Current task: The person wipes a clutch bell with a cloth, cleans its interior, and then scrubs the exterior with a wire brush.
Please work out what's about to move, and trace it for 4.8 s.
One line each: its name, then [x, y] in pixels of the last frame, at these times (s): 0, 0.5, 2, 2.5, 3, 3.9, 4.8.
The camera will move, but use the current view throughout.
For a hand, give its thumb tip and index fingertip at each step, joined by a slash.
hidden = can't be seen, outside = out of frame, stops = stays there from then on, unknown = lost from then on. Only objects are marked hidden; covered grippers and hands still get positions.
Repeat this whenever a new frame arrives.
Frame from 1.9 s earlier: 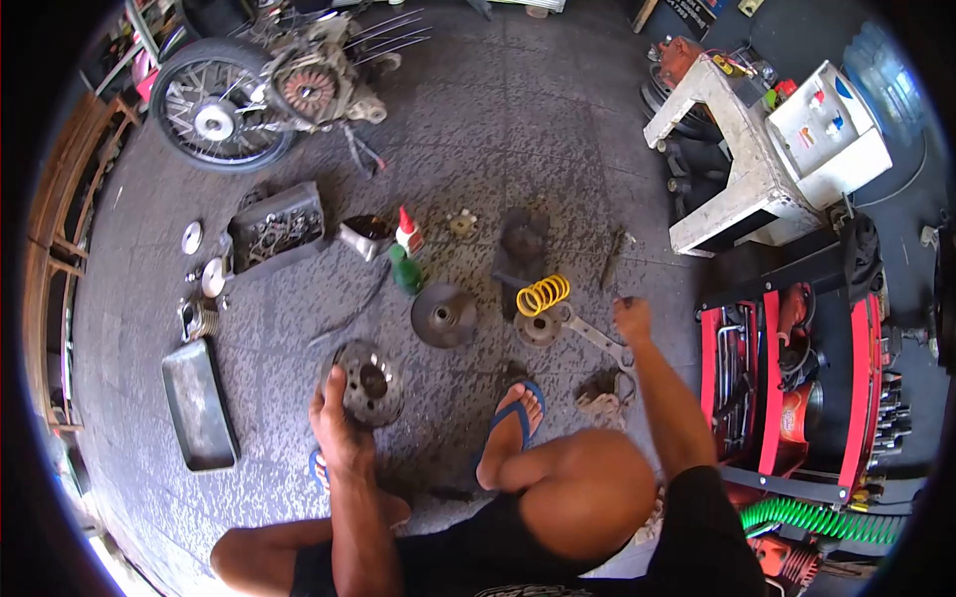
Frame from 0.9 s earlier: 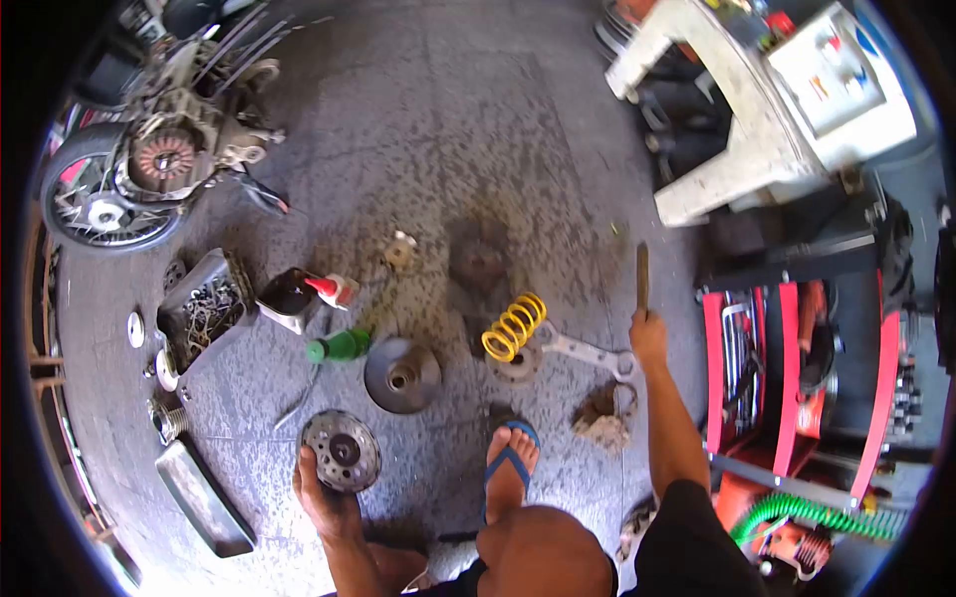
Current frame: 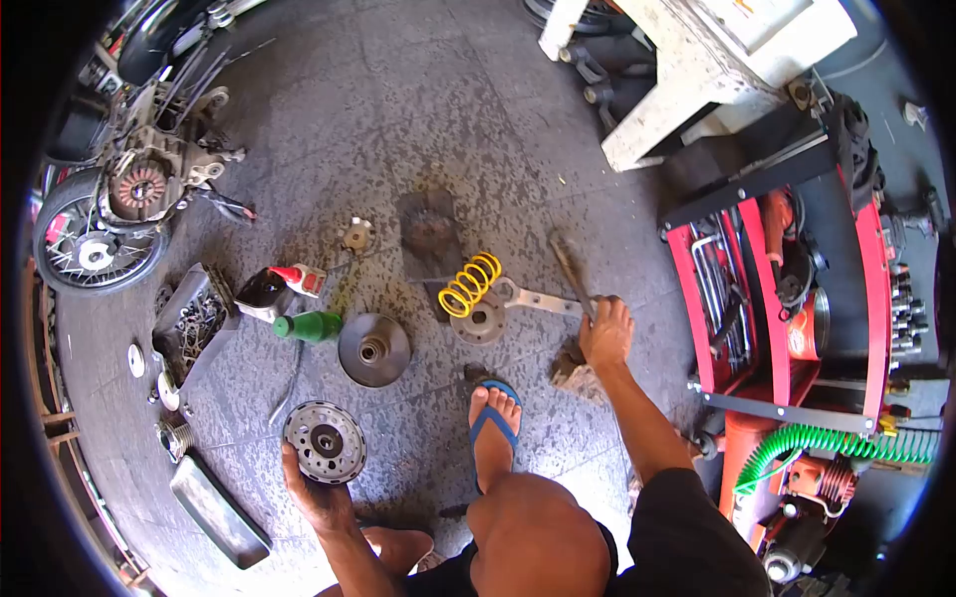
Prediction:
perforated metal clutch bell: [324, 442] [328, 441] [226, 562] [213, 535] [201, 529] [233, 520] [203, 534]
wooden-handled wire brush: [571, 272] [572, 270] [186, 585] [299, 541] [315, 528] [267, 511] [281, 508]
left hand: [281, 446]/[297, 422] [286, 453]/[301, 425] [187, 559]/[197, 539] [175, 550]/[170, 504] [178, 556]/[164, 506] [182, 517]/[203, 492] [179, 550]/[182, 516]
right hand: [590, 310]/[603, 296] [590, 291]/[610, 288] [239, 580]/[264, 558] [313, 509]/[334, 486] [343, 510]/[353, 493] [312, 508]/[333, 481] [344, 518]/[354, 499]

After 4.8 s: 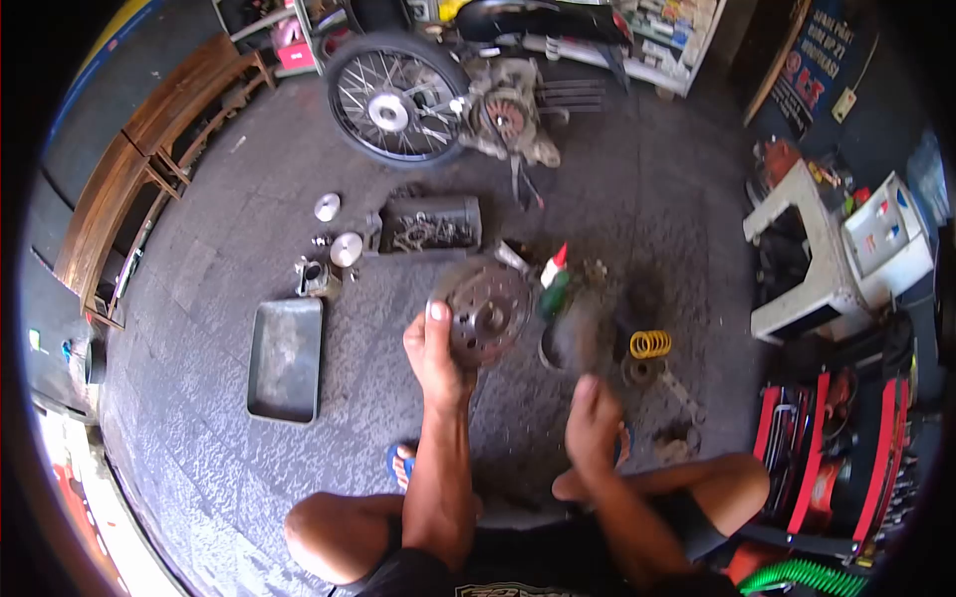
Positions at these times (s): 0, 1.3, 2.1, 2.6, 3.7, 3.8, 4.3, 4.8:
perforated metal clutch bell: [484, 313] [484, 319] [507, 324] [522, 336] [502, 321] [504, 317] [535, 330] [526, 330]
wooden-handled wire brush: [587, 337] [586, 317] [611, 289] [622, 300] [711, 274] [576, 313] [646, 280] [606, 314]
left hand: [431, 304]/[462, 292] [415, 311]/[456, 284] [419, 327]/[475, 290] [469, 295]/[503, 299] [429, 313]/[466, 285] [432, 314]/[468, 284] [457, 302]/[505, 290] [489, 289]/[504, 304]
right hand: [582, 385]/[582, 386] [593, 355]/[586, 365] [555, 338]/[570, 349] [587, 342]/[602, 351] [688, 323]/[642, 349] [579, 376]/[563, 392] [579, 325]/[607, 344] [617, 343]/[609, 354]

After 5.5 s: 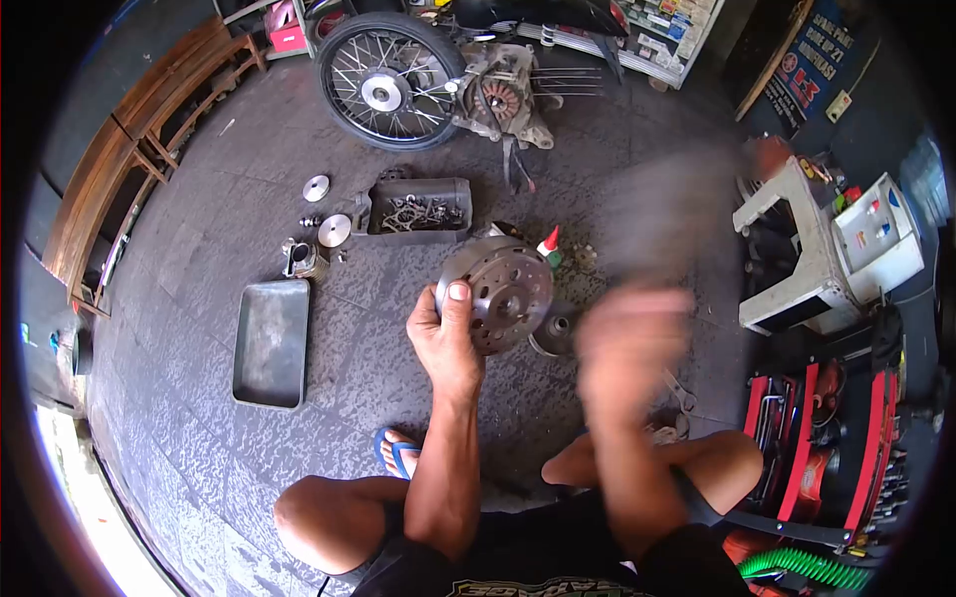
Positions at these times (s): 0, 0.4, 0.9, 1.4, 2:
perforated metal clutch bell: [497, 296] [488, 293] [486, 288] [484, 289] [466, 287]
wooden-handled wire brush: [665, 224] [653, 240] [567, 304] [580, 279] [593, 279]
left hand: [455, 280]/[468, 288] [435, 276]/[457, 275] [418, 270]/[453, 264] [421, 271]/[461, 256] [390, 280]/[435, 256]
right hand: [608, 303]/[585, 321] [665, 292]/[613, 321] [585, 349]/[563, 375] [592, 336]/[553, 362] [595, 322]/[583, 335]

